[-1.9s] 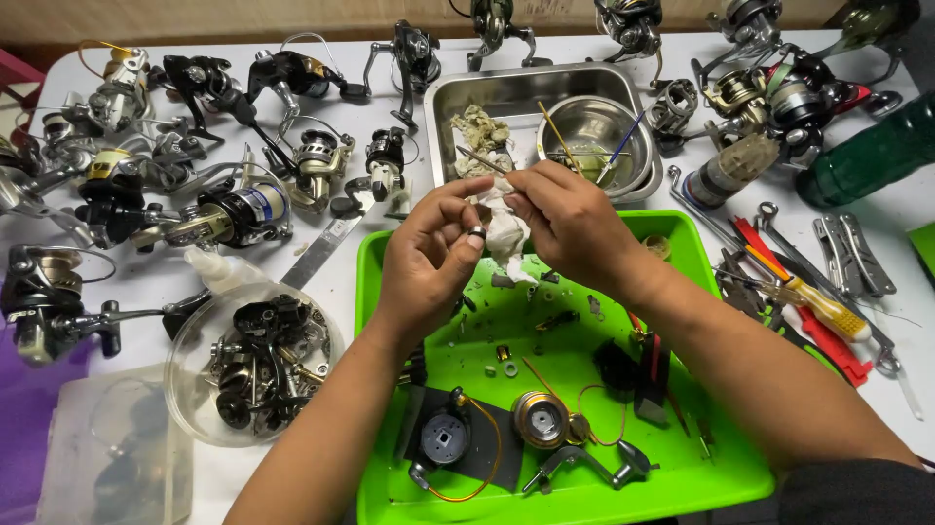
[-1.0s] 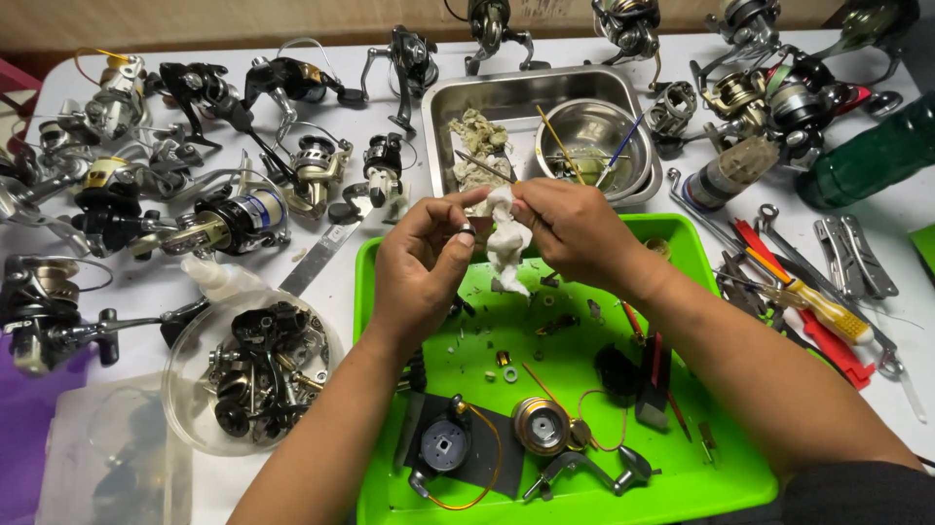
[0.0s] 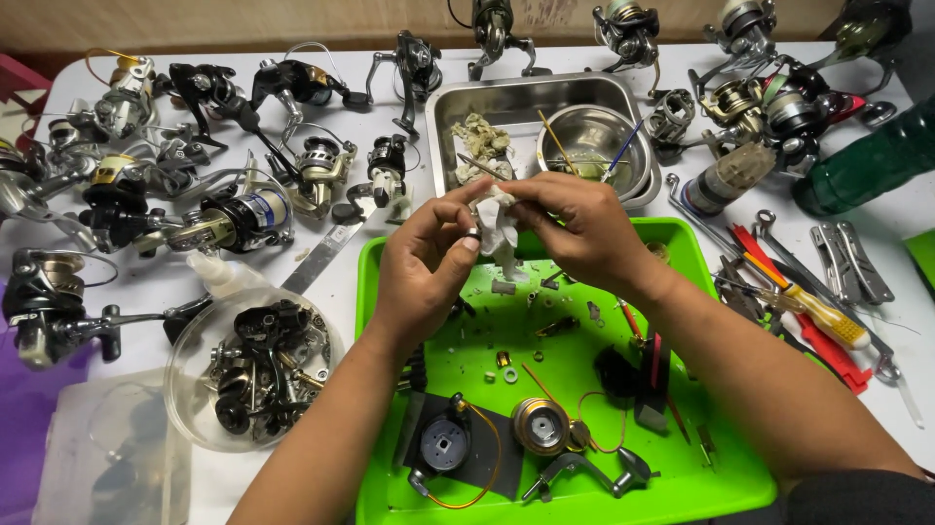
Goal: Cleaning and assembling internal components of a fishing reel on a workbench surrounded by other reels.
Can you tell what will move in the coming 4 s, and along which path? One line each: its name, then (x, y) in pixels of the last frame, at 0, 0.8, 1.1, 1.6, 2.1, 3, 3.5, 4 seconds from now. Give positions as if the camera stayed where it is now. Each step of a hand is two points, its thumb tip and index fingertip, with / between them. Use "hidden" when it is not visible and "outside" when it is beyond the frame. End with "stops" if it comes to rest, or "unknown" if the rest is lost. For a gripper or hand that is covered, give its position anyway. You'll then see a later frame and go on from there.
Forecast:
crumpled white tissue: (498, 230) (490, 234) (491, 217) (486, 216) (504, 224) (491, 224) stops
brass pinion gear shaft: hidden (515, 215) (509, 199) (506, 192) (518, 180) (502, 202) (513, 188) hidden
right hand: (514, 204)/(493, 188) (517, 210)/(503, 207) (524, 208)/(509, 168) (518, 197)/(514, 191) (533, 181)/(531, 178) (504, 204)/(498, 190) (524, 180)/(515, 167) (487, 208)/(487, 193)

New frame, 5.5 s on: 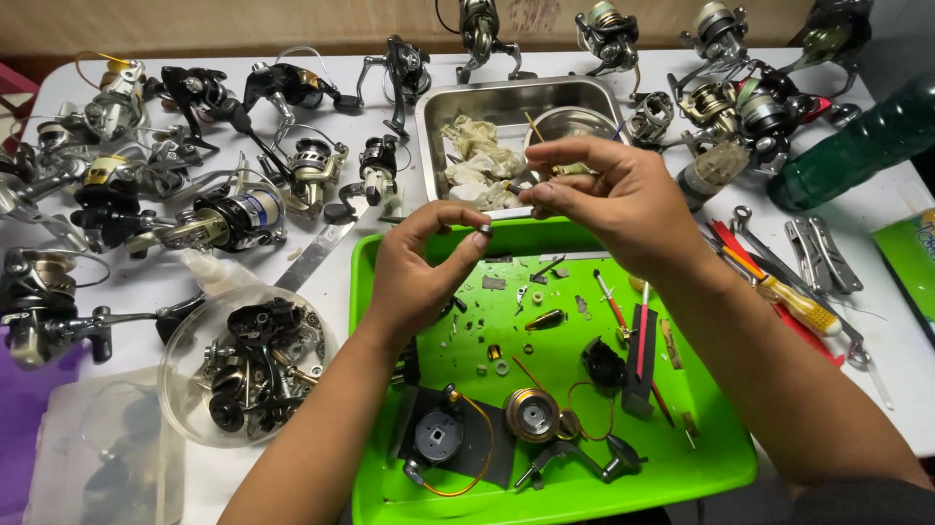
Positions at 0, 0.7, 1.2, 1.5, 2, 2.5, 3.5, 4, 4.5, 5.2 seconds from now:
brass pinion gear shaft: (538, 178) (523, 225) (522, 227) (523, 229) (520, 233) (512, 227) (508, 232) (505, 236) (505, 231) (516, 239)
small silver ball bearing: (484, 229) (505, 241) (506, 243) (508, 244) (508, 246) (495, 228) (502, 230) (505, 236) (512, 231) (519, 239)
left hand: (483, 237)/(485, 227) (498, 246)/(504, 227) (503, 248)/(506, 230) (505, 252)/(505, 229) (502, 253)/(493, 242) (490, 231)/(484, 221) (498, 243)/(493, 217) (500, 246)/(495, 219) (497, 236)/(491, 220) (502, 244)/(499, 233)
right hand: (537, 200)/(529, 158) (536, 227)/(536, 195) (534, 230)/(535, 199) (531, 236)/(532, 203) (539, 230)/(532, 208) (531, 234)/(527, 219) (522, 247)/(522, 223) (514, 245)/(510, 230) (519, 233)/(509, 232) (517, 250)/(514, 232)

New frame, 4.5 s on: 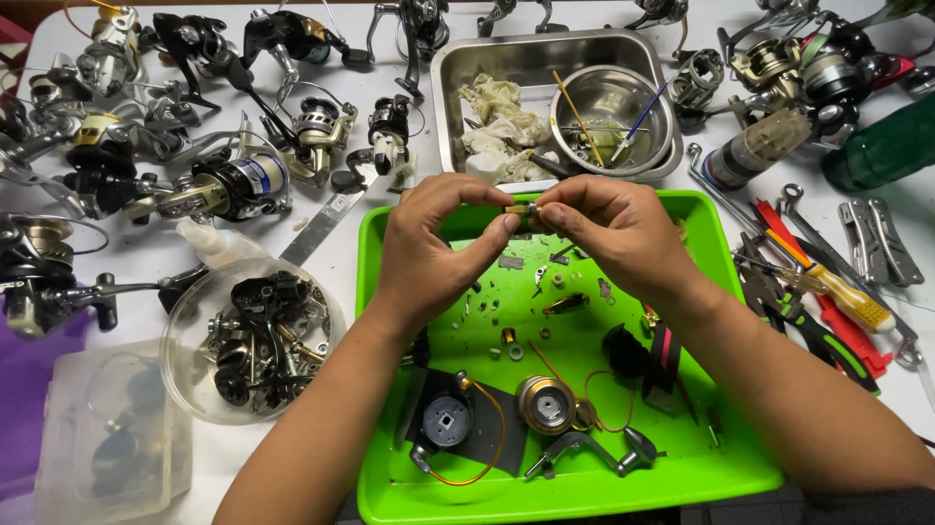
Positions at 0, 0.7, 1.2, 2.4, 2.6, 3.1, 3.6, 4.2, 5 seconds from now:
brass pinion gear shaft: (524, 210) (537, 219) (540, 222) (400, 198) (406, 204) (447, 216) (481, 241) (491, 250) (483, 257)
small silver ball bearing: (532, 210) (540, 219) (543, 222) (396, 197) (404, 204) (443, 216) (480, 241) (488, 249) (479, 255)
pink-red handled grease brush: (666, 347) (666, 347) (666, 347) (666, 347) (666, 347) (666, 347) (666, 347) (670, 313) (773, 227)
left hand: (515, 216)/(510, 198) (521, 225)/(517, 213) (522, 224)/(520, 216) (368, 199)/(365, 206) (375, 207)/(375, 211) (420, 219)/(423, 217) (460, 241)/(459, 240) (468, 249)/(469, 247) (460, 258)/(461, 250)
right hand: (540, 212)/(529, 210) (537, 231)/(535, 211) (537, 231)/(536, 214) (414, 233)/(461, 238) (410, 228)/(472, 243) (605, 102)/(601, 90) (663, 222)/(655, 204) (687, 317)/(659, 297) (729, 241)/(739, 237)

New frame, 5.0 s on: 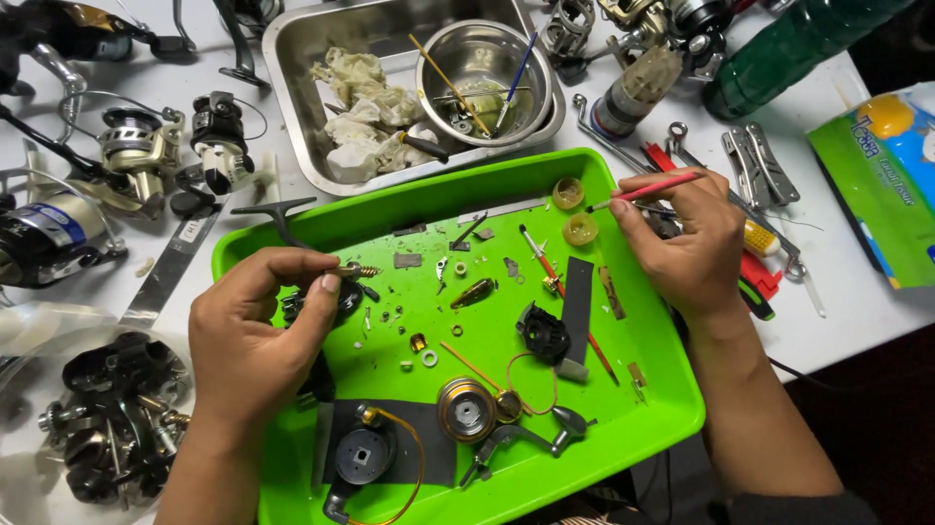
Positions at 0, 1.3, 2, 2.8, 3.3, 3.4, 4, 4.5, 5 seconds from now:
brass pinion gear shaft: (358, 271) (351, 265) (357, 296) (379, 276) (377, 272) (378, 273) (375, 273) (379, 278) (381, 280)
small silver ball bearing: (354, 270) (348, 265) (351, 294) (372, 276) (370, 272) (371, 273) (368, 273) (372, 278) (376, 279)
pink-red handled grease brush: (646, 190) (682, 170) (489, 223) (485, 240) (481, 267) (482, 263) (458, 311) (476, 259) (472, 275)
left hand: (330, 279)/(330, 269) (326, 275)/(323, 264) (333, 292)/(337, 268) (351, 286)/(355, 269) (349, 286)/(353, 266) (349, 286)/(353, 267) (345, 280)/(352, 269) (350, 285)/(358, 269) (354, 288)/(360, 268)
right hand: (618, 199)/(626, 194) (644, 185)/(654, 168) (459, 239)/(466, 218) (458, 253)/(467, 234) (449, 273)/(452, 258) (457, 265)/(464, 248) (434, 294)/(441, 286) (450, 262)/(453, 247) (445, 269)/(447, 256)

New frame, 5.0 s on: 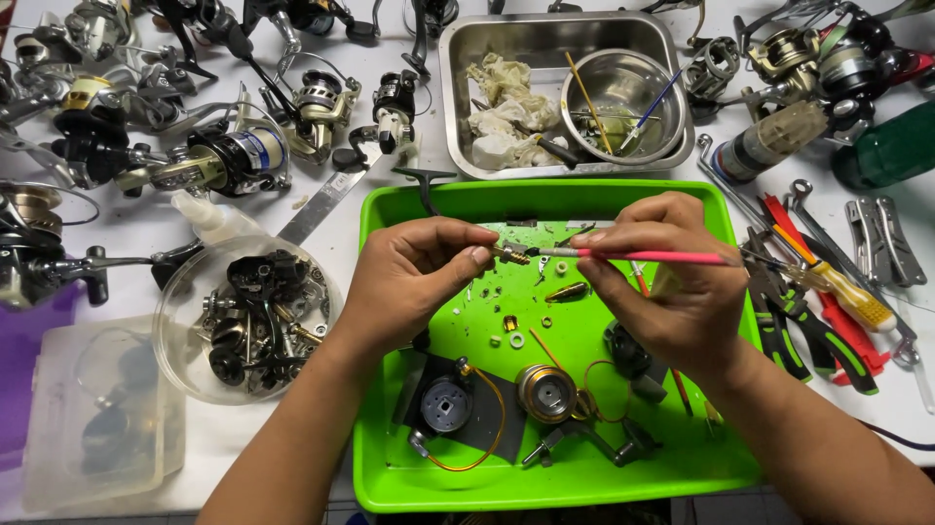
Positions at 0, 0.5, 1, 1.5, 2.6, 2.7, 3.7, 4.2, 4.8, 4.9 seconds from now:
brass pinion gear shaft: (511, 255) (514, 257) (514, 255) (513, 246) (519, 248) (517, 247) (505, 241) (496, 234) (493, 229) (486, 226)
small silver ball bearing: (507, 254) (508, 255) (508, 254) (506, 244) (513, 248) (511, 247) (500, 241) (492, 234) (487, 228) (482, 225)
pink-red handled grease brush: (631, 255) (641, 251) (646, 231) (652, 222) (656, 233) (662, 232) (866, 220) (716, 307) (704, 309) (686, 365)
left hand: (487, 257)/(494, 241) (483, 262)/(495, 248) (487, 260)/(498, 245) (485, 251)/(491, 233) (491, 257)/(497, 241) (491, 256)/(496, 240) (480, 248)/(484, 234) (470, 241)/(473, 226) (466, 238)/(467, 222) (460, 235)/(460, 218)
right hand: (580, 255)/(590, 242) (584, 260)/(597, 246) (590, 250)/(599, 233) (602, 236)/(612, 221) (592, 242)/(603, 232) (595, 244)/(609, 228) (771, 217)/(795, 208) (692, 292)/(680, 286) (688, 305)/(679, 300) (704, 326)/(681, 302)

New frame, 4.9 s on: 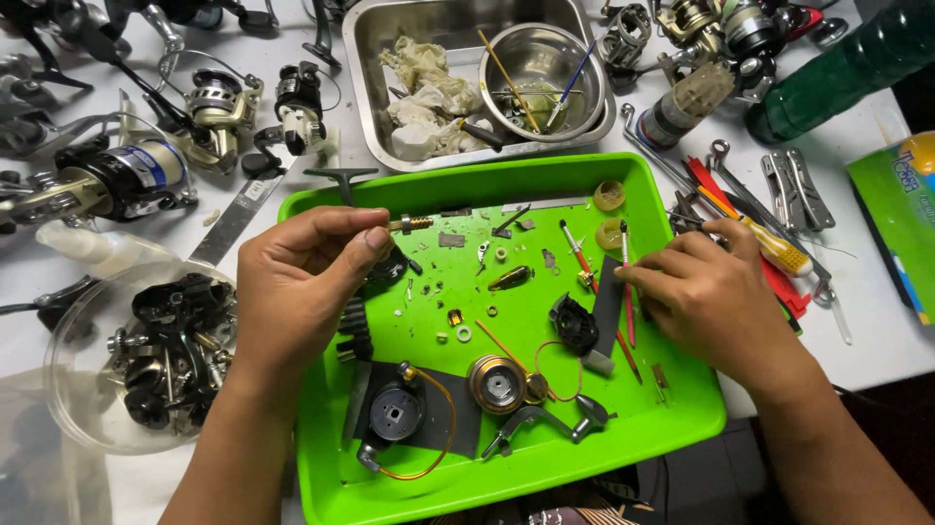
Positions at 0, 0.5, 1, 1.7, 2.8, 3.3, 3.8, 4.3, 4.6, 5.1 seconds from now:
brass pinion gear shaft: (411, 223) (342, 205) (329, 205) (420, 242) (433, 254) (430, 258) (427, 263) (426, 273) (430, 281) (434, 268)
small silver ball bearing: (406, 223) (337, 206) (322, 207) (413, 242) (441, 254) hidden hidden hidden hidden hidden
black reel body housing with foot: (383, 268) (383, 268) (369, 267) (483, 230) (472, 251) (470, 255) (469, 259) (470, 266) stops
left hand: (382, 237)/(381, 219) (313, 221)/(307, 208) (298, 219)/(271, 180) (390, 256)/(395, 238) (420, 264)/(429, 250) (423, 266)/(424, 229) (426, 270)/(429, 226) (431, 282)/(440, 238) (438, 285)/(445, 240) (429, 277)/(432, 224)
right hand: (645, 294)/(620, 274) (419, 285)/(392, 239) (386, 292)/(359, 243) (490, 254)/(465, 199) (469, 276)/(448, 220) (467, 283)/(448, 225) (466, 284)/(445, 226) (462, 288)/(444, 233) (467, 293)/(451, 240) (471, 289)/(456, 235)

